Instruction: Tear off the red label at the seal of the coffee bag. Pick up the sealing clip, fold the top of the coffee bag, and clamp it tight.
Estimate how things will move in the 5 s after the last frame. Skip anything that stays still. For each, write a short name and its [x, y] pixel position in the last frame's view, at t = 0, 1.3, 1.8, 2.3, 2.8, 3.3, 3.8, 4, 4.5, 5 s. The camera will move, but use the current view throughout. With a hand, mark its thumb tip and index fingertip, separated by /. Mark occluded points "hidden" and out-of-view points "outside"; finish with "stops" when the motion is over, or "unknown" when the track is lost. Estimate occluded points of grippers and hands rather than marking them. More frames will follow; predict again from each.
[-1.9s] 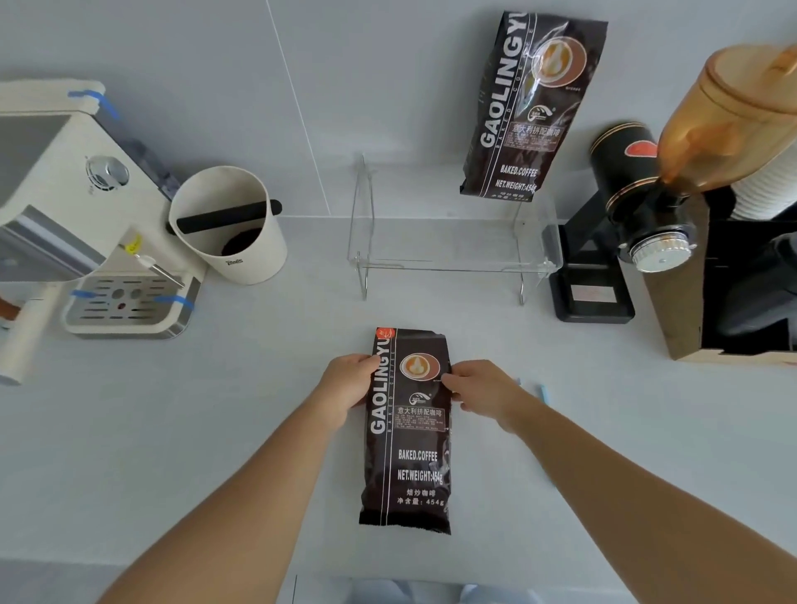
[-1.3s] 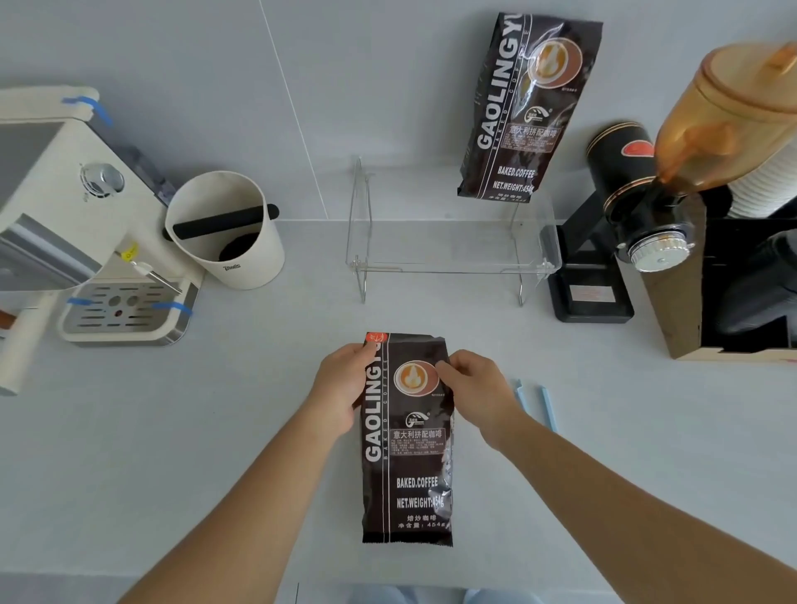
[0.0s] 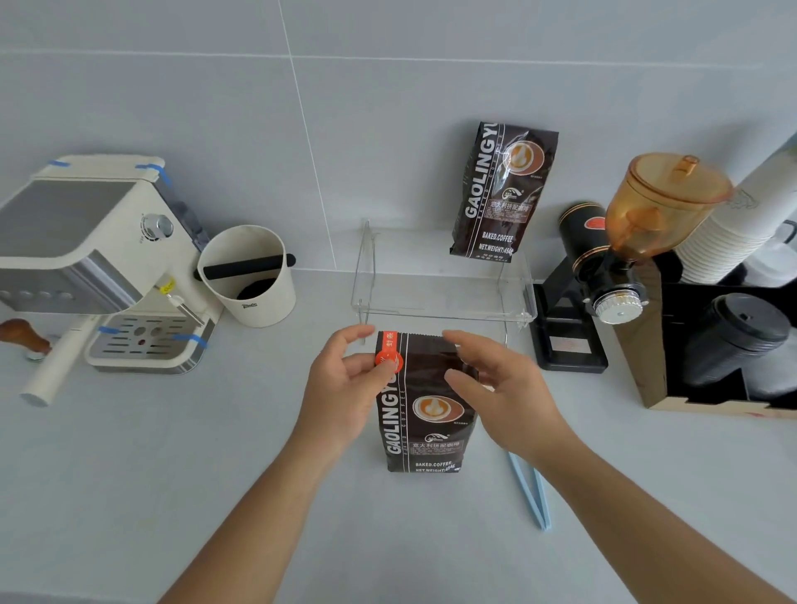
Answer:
dark brown coffee bag: [426, 405] [423, 423] [423, 428] [427, 436] [444, 440] [448, 438] [450, 438] [451, 438] [449, 436] [447, 432]
light blue sealing clip: [532, 488] [532, 488] [532, 488] [532, 488] [532, 488] [532, 488] [531, 472] [529, 470] [546, 443] [542, 391]
left hand: [394, 360]/[379, 329] [402, 366]/[407, 365] [404, 396]/[407, 380] [404, 403]/[399, 402] [410, 401]/[417, 401] [409, 405]/[415, 407] [407, 407]/[414, 406] [407, 405]/[412, 407] [403, 402]/[414, 399] [404, 389]/[413, 385]
right hand: [450, 374]/[441, 335] [444, 403]/[428, 372] [440, 398]/[432, 385] [451, 396]/[447, 395] [474, 398]/[466, 400] [546, 434]/[544, 434] [518, 495]/[541, 480] [536, 493]/[542, 492] [558, 472]/[560, 460] [556, 397]/[552, 404]

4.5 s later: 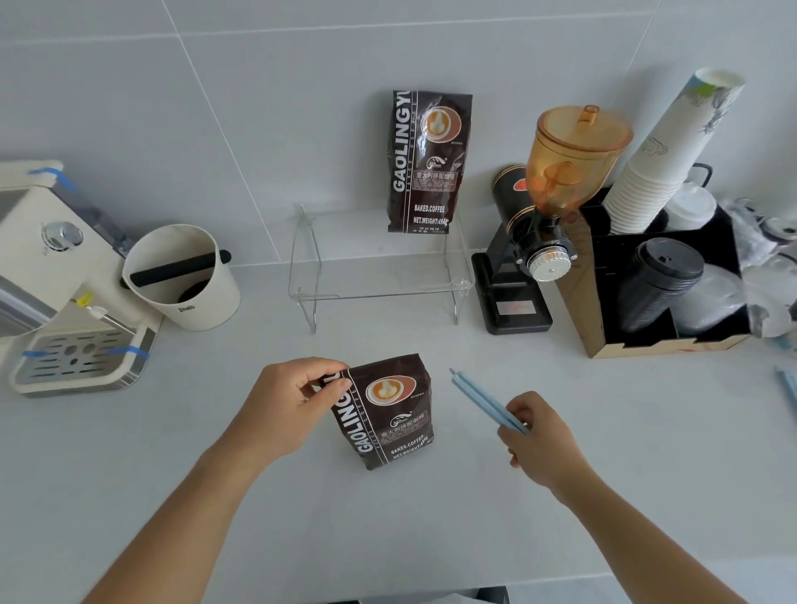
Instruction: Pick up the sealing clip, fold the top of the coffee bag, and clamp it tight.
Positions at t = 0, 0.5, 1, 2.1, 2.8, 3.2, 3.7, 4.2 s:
light blue sealing clip: [491, 403] [468, 353] [421, 350] [378, 374] [380, 376] [380, 375] [366, 381] [360, 379]
left hand: [340, 383]/[350, 379] [340, 370]/[348, 364] [330, 369]/[347, 360] [326, 380]/[321, 352] [323, 382]/[331, 374] [326, 386]/[329, 381] [322, 387]/[326, 363] [331, 415]/[325, 368]
right hand: [507, 429]/[507, 418] [489, 357]/[484, 364] [443, 366]/[436, 354] [411, 375]/[423, 365] [414, 376]/[405, 348] [415, 373]/[408, 346] [394, 386]/[384, 352] [388, 382]/[382, 364]

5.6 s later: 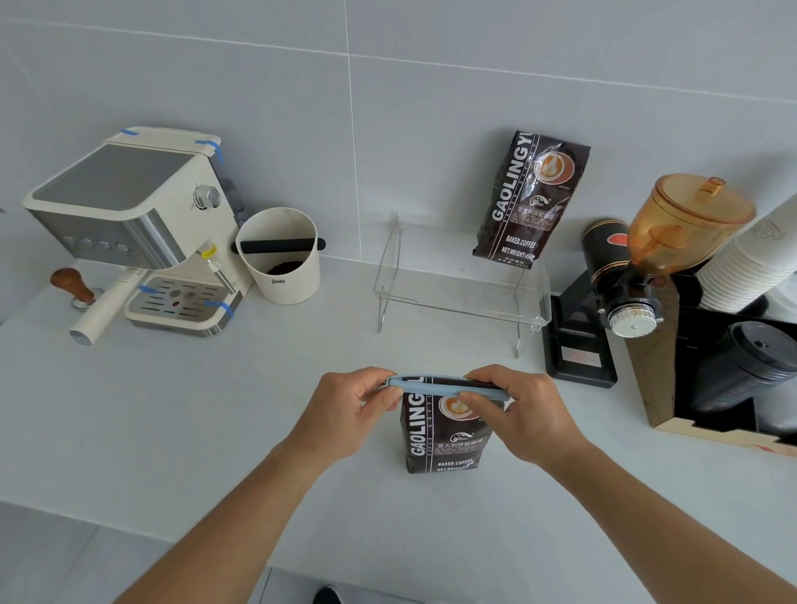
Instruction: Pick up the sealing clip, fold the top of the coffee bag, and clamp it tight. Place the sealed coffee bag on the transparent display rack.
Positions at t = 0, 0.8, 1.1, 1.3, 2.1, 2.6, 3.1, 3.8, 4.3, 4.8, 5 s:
dark brown coffee bag: [446, 426] [449, 424] [450, 423] [447, 420] [455, 384] [463, 266] [453, 184] [439, 184] stops
light blue sealing clip: [446, 389] [448, 384] [446, 380] [441, 379] [457, 326] [472, 182] [454, 100] [442, 131] stops
left hand: [393, 389]/[401, 386] [420, 381]/[421, 375] [418, 383]/[424, 372] [415, 408]/[418, 373] [431, 404]/[426, 364] [434, 280]/[429, 237] [426, 178]/[426, 161] [419, 183]/[417, 164] [418, 184]/[414, 178] [419, 181]/[416, 168] [413, 199]/[408, 185]
right hand: [464, 394]/[466, 382] [485, 392]/[480, 380] [480, 393]/[477, 379] [479, 425]/[471, 381] [476, 400]/[479, 359] [488, 277]/[501, 241] [471, 192]/[489, 157] [454, 191]/[456, 168] [451, 193]/[465, 168] [450, 191]/[461, 162] [448, 211]/[457, 179]

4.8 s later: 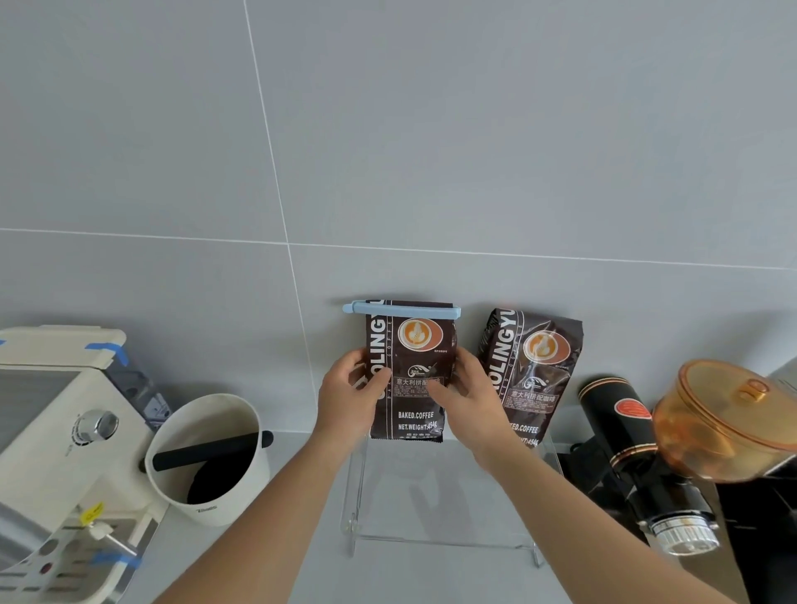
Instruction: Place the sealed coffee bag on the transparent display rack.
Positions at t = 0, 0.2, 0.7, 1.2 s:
left hand: [387, 367]/[381, 351] [382, 387]/[373, 367] [382, 398]/[379, 366] [384, 400]/[370, 367]
right hand: [427, 383]/[437, 349] [428, 408]/[433, 365] [427, 413]/[436, 367] [429, 412]/[443, 372]

